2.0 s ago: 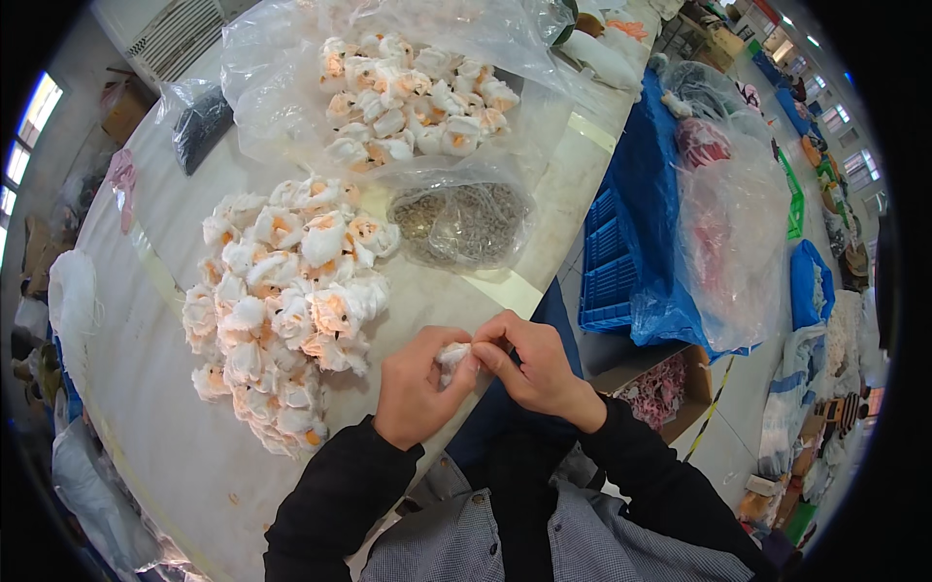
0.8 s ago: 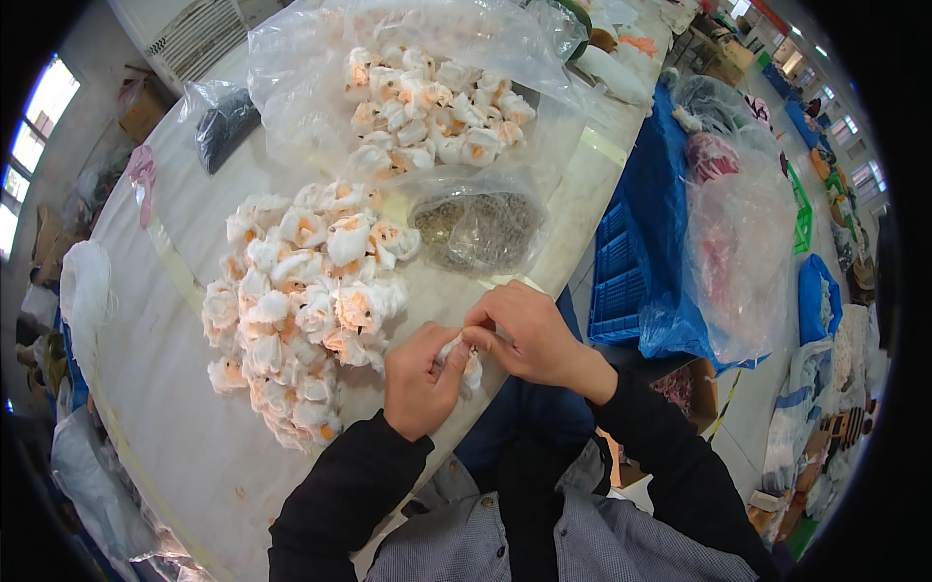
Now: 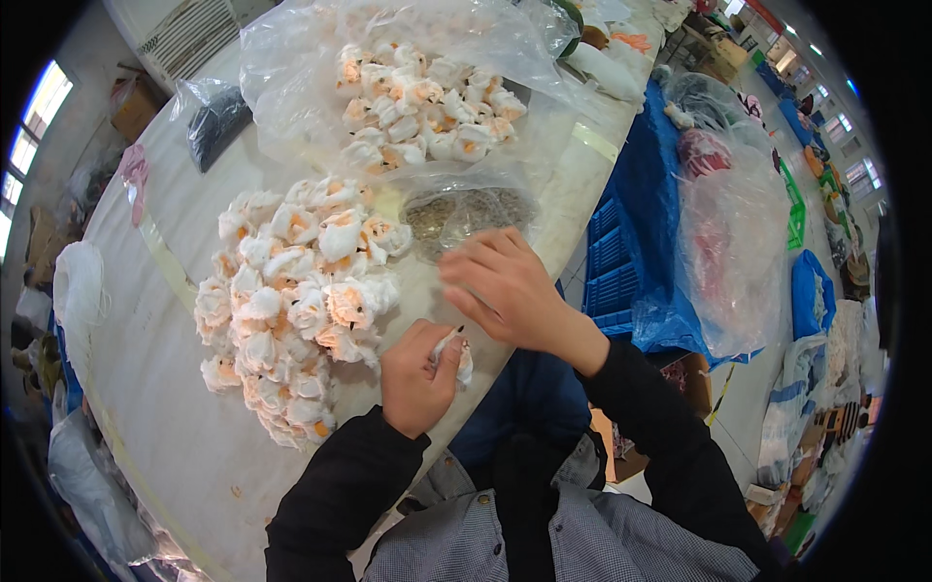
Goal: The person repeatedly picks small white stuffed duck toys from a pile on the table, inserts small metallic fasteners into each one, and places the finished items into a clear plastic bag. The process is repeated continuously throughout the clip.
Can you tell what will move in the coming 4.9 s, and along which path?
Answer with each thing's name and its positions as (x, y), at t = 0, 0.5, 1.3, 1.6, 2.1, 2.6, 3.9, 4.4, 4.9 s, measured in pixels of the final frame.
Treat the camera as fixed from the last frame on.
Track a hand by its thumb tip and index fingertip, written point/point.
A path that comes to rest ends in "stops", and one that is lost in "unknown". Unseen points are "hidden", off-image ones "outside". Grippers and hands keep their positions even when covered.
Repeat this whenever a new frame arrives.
clear bag of metal fasteners: (466, 215) (498, 234) stops
left hand: (460, 341)/(458, 334) (457, 339)/(457, 336) (460, 339)/(459, 335) (461, 343)/(463, 338) (463, 348)/(468, 340) (463, 357)/(468, 345) (474, 361)/(460, 349) (462, 376)/(439, 317) (456, 379)/(434, 327)
right hand: (451, 295)/(458, 287) (497, 269)/(501, 258) (482, 265)/(484, 258) (480, 307)/(479, 311) (476, 336)/(472, 336) (480, 352)/(481, 345) (472, 402)/(467, 365) (483, 346)/(490, 326) (452, 350)/(471, 333)

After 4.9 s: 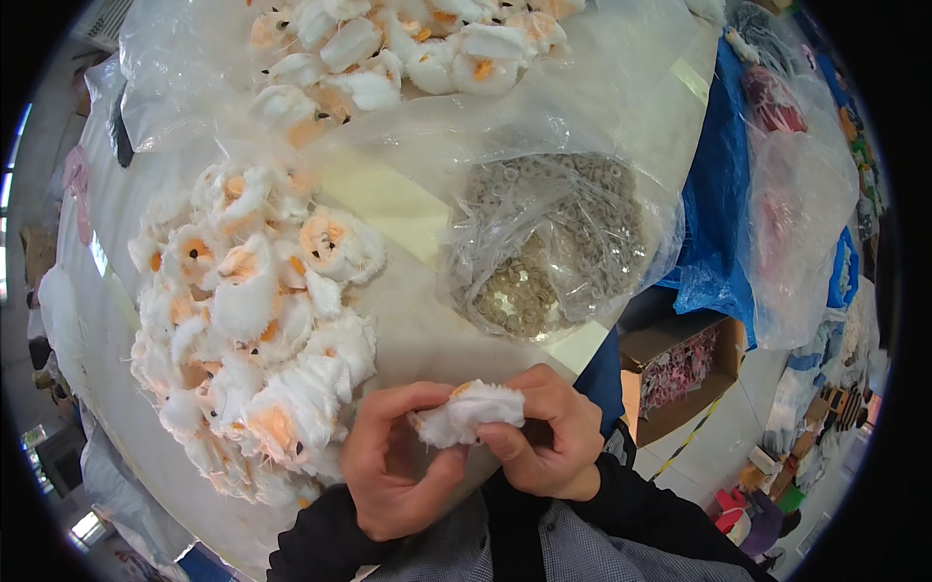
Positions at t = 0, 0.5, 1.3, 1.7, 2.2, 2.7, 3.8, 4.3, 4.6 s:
white plush duck toy: (469, 413) (481, 429) (476, 431) (482, 431) (461, 434) (433, 375) (447, 398) (447, 460) (452, 455)
left hand: (464, 450)/(431, 385) (454, 498)/(491, 499) (507, 477)/(513, 448) (509, 466)/(510, 447) (477, 471)/(468, 453) (443, 406)/(439, 402) (456, 417)/(457, 413) (462, 455)/(465, 435) (464, 445)/(465, 423)
right hand: (458, 427)/(487, 401) (479, 444)/(493, 447) (510, 466)/(515, 456) (514, 456)/(517, 445) (527, 440)/(518, 442) (497, 292)/(504, 280) (477, 408)/(479, 388) (491, 451)/(473, 436) (476, 443)/(465, 432)

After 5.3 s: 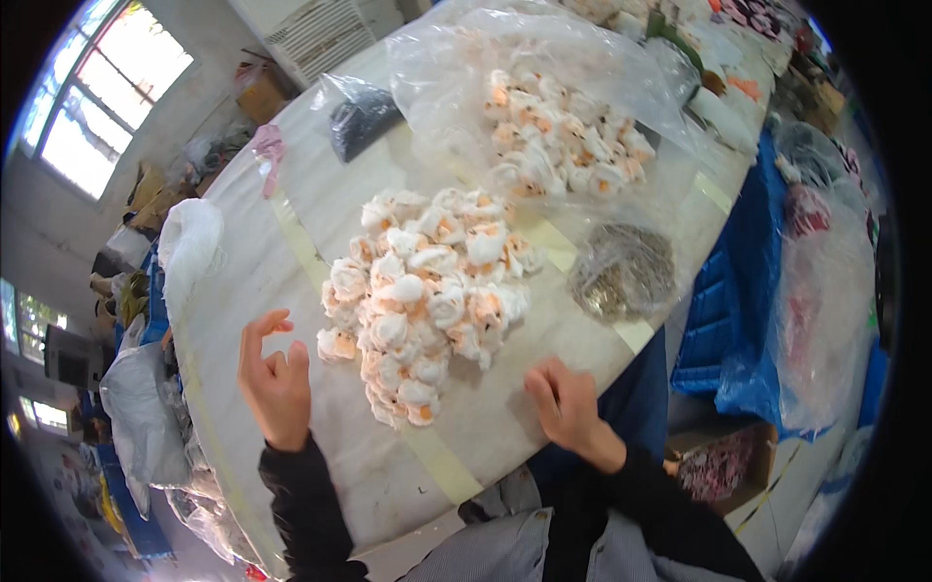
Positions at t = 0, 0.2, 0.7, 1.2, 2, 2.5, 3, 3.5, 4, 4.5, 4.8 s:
white plush duck toy: (336, 345) (336, 344) (600, 378) (599, 370) (561, 370) (562, 364) (565, 364) (564, 368) (568, 365) stops
left hand: (302, 350)/(279, 323) (335, 350)/(318, 340) (601, 384)/(598, 355) (581, 395)/(591, 363) (563, 389)/(564, 356) (565, 370)/(566, 345) (561, 375)/(563, 346) (554, 383)/(567, 350) (573, 383)/(579, 349) stops
right hand: (525, 380)/(526, 380) (540, 375)/(533, 386) (615, 360)/(601, 354) (616, 348)/(610, 357) (584, 363)/(587, 356) (587, 361)/(591, 349) (592, 360)/(592, 353) (589, 358)/(589, 353) (598, 359)/(597, 350) stops

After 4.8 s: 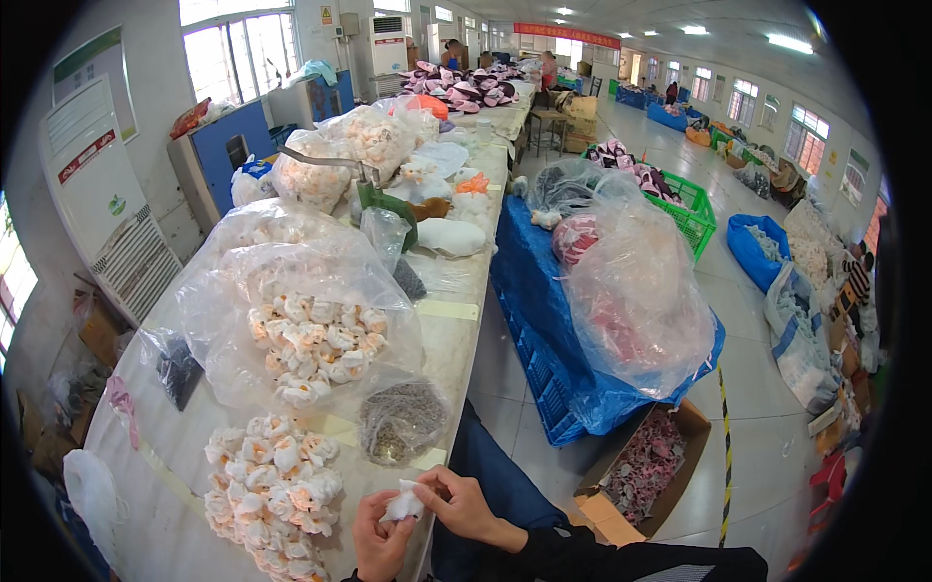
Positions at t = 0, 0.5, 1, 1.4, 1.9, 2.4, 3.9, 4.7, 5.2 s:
white plush duck toy: (405, 502) (403, 502) (380, 497) (409, 515) (438, 535) (437, 537) (399, 508) stops
left hand: (412, 517)/(400, 493) (414, 520)/(417, 506) (399, 513)/(396, 498) (423, 526)/(422, 510) (449, 534)/(446, 517) (448, 536)/(446, 527) (401, 505)/(397, 499) (405, 508)/(401, 498) (408, 510)/(403, 498)
right hand: (415, 489)/(418, 484) (410, 494)/(412, 490) (398, 514)/(404, 506) (426, 522)/(421, 512) (458, 535)/(461, 532) (453, 529)/(457, 530) (405, 474)/(399, 477) (413, 488)/(404, 495) (416, 499)/(417, 495)

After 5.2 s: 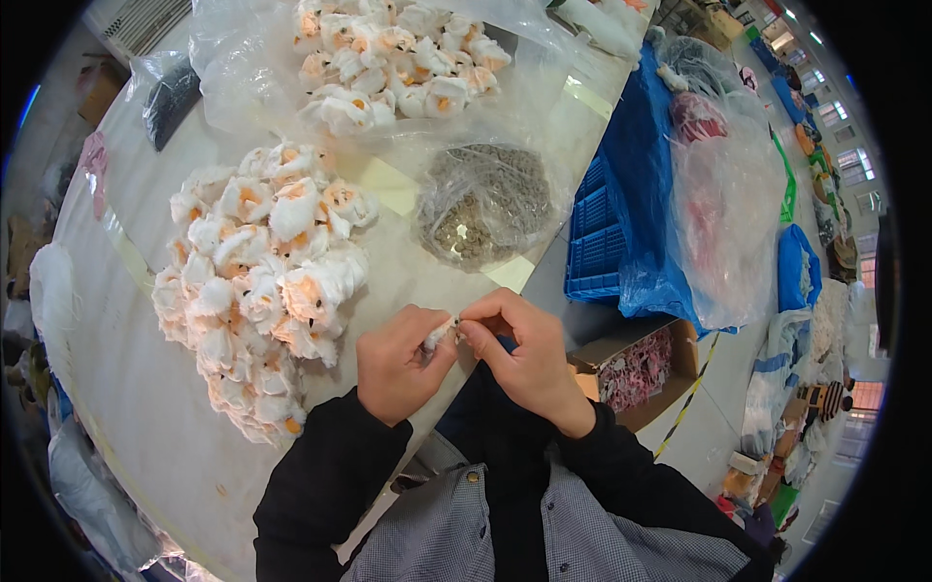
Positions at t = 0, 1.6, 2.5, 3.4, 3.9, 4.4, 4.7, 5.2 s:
white plush duck toy: (441, 335) (444, 321) (427, 300) (426, 308) (438, 345) (431, 345) (422, 339) (430, 341)
left hand: (447, 338)/(447, 319) (444, 328)/(447, 303) (430, 323)/(426, 294) (434, 324)/(438, 307) (461, 346)/(456, 326) (445, 336)/(440, 330) (435, 327)/(430, 326) (439, 330)/(434, 328)
right hand: (466, 327)/(469, 321) (473, 330)/(472, 315) (452, 323)/(460, 304) (448, 328)/(455, 317) (467, 335)/(471, 329) (467, 320)/(470, 311) (475, 241)/(475, 233) (464, 245)/(470, 236)

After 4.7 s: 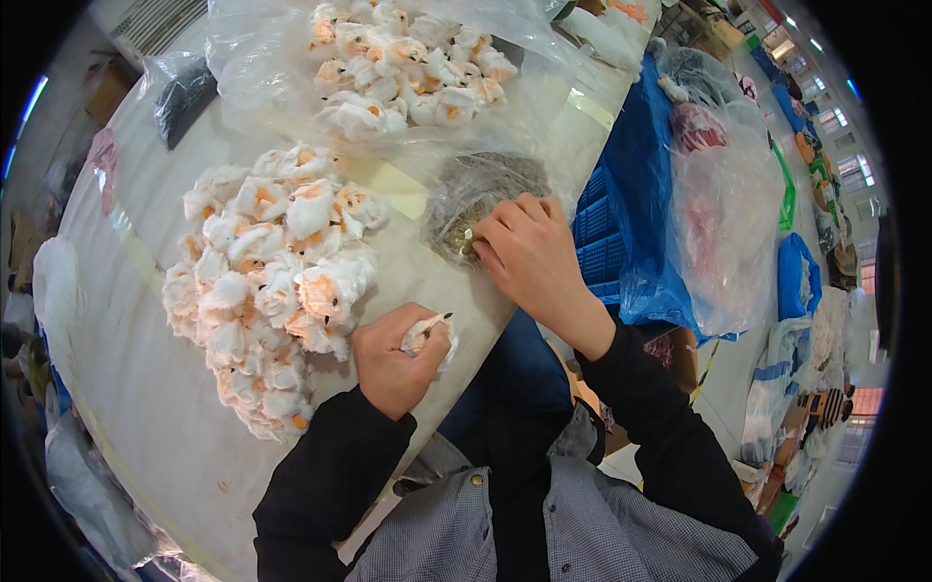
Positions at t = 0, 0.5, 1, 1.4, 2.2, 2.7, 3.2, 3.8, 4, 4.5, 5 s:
white plush duck toy: (430, 338) (437, 340) (434, 340) (433, 341) (435, 341) (434, 342) (436, 342) (442, 343) (443, 338) (478, 65) (482, 41)
left hand: (442, 327)/(438, 325) (446, 329)/(441, 327) (444, 327)/(438, 327) (442, 327)/(438, 327) (446, 330)/(442, 326) (447, 333)/(444, 328) (450, 334)/(445, 329) (455, 332)/(451, 328) (454, 330)/(451, 324) (459, 334)/(464, 317) (468, 335)/(469, 325)
right hand: (482, 245)/(482, 237) (471, 249)/(477, 240) (481, 235)/(487, 231) (469, 266)/(464, 258) (461, 325)/(459, 316) (456, 329)/(465, 321) (457, 333)/(464, 324) (465, 332)/(468, 317) (463, 324)/(465, 313) (510, 83)/(514, 73) (350, 189)/(338, 165)

